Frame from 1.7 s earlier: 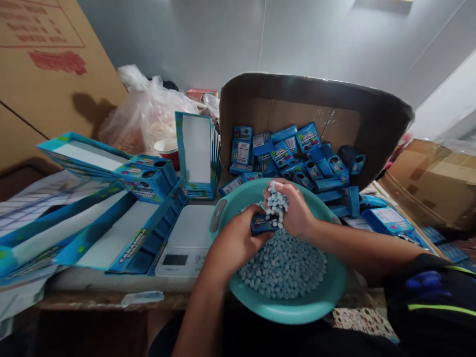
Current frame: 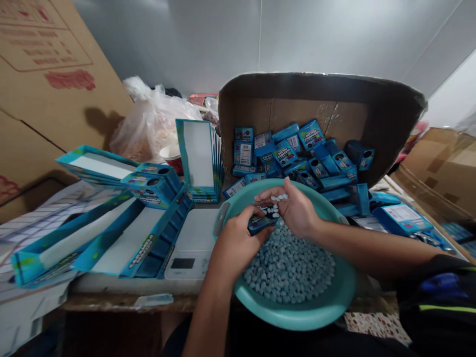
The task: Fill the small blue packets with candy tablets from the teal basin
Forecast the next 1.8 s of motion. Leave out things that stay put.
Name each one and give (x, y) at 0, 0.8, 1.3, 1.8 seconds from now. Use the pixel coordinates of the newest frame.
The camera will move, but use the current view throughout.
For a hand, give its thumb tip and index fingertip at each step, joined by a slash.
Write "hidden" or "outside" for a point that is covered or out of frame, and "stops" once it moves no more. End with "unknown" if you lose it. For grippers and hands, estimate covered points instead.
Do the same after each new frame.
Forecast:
small blue candy packet: (260, 224) (261, 223) (254, 217) (244, 210)
left hand: (270, 227)/(265, 219) (269, 230)/(266, 209) (264, 221)/(260, 205) (256, 212)/(244, 200)
right hand: (283, 174)/(264, 199) (266, 195)/(246, 181) (257, 209)/(250, 196) (261, 275)/(257, 242)

